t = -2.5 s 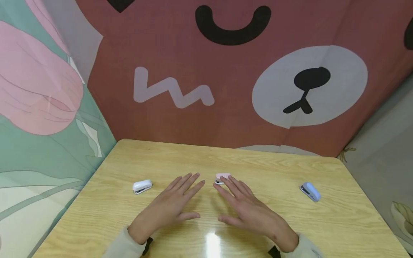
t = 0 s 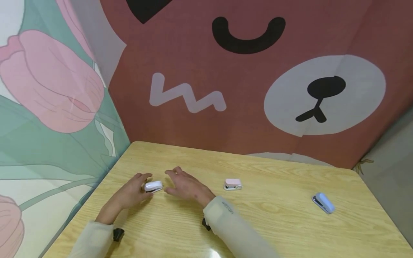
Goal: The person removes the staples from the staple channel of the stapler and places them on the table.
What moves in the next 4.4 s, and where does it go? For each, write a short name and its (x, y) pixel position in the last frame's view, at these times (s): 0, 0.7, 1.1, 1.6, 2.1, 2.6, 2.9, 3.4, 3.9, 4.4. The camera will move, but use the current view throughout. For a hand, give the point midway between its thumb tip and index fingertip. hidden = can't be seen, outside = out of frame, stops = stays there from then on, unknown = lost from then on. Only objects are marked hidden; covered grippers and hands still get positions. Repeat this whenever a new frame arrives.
white mini stapler: (154, 186) (152, 187) (150, 187) (147, 187) (147, 186) (147, 185) (146, 186) (142, 187) stops
right hand: (166, 181) (156, 186) (152, 189) stops

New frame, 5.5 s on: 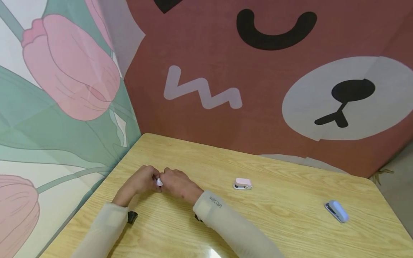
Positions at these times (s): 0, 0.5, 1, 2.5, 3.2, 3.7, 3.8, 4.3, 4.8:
white mini stapler: (159, 183) (159, 182) (159, 183) (169, 184) (173, 184) stops
left hand: (160, 187) (158, 186) (159, 187) (164, 189) (164, 188) (165, 189) (164, 189) (165, 189) (169, 185)
right hand: (162, 187) (160, 188) (161, 185) (174, 182) (180, 183) stops

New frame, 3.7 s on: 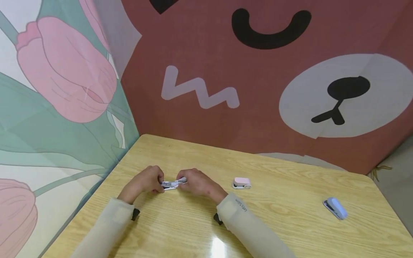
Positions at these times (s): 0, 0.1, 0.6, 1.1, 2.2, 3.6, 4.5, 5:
left hand: (164, 189) (163, 189) (164, 190) (168, 186) (168, 189) (165, 189) (168, 198) (171, 213)

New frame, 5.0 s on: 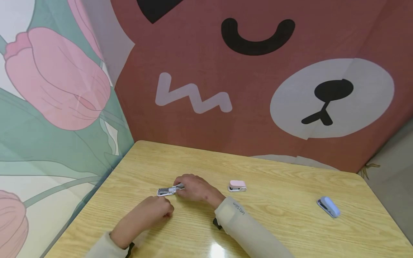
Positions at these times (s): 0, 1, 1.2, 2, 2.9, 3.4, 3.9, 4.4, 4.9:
left hand: (167, 218) (170, 218) (170, 218) (189, 209) (219, 192) (227, 189) (230, 189) stops
right hand: (177, 190) (177, 191) (178, 190) (196, 182) (234, 186) stops

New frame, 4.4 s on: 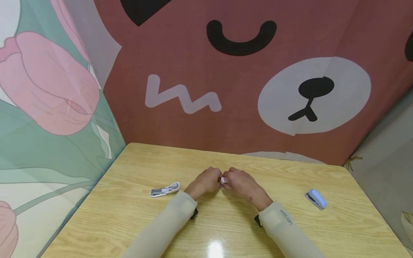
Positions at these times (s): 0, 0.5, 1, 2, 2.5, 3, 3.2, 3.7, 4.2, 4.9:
pink mini stapler: (224, 181) (224, 181) (226, 182) (230, 182) (232, 182) (234, 182) stops
right hand: (224, 185) (225, 184) (226, 182) (234, 177) (238, 176) (244, 178) stops

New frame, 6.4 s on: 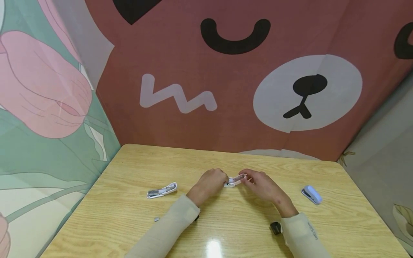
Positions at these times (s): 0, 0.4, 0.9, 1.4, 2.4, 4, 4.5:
left hand: (226, 183) (225, 183) (226, 182) (228, 181) (228, 198) (229, 213) (248, 206)
right hand: (242, 178) (242, 178) (242, 178) (243, 178) (243, 178) (243, 178) (254, 181)

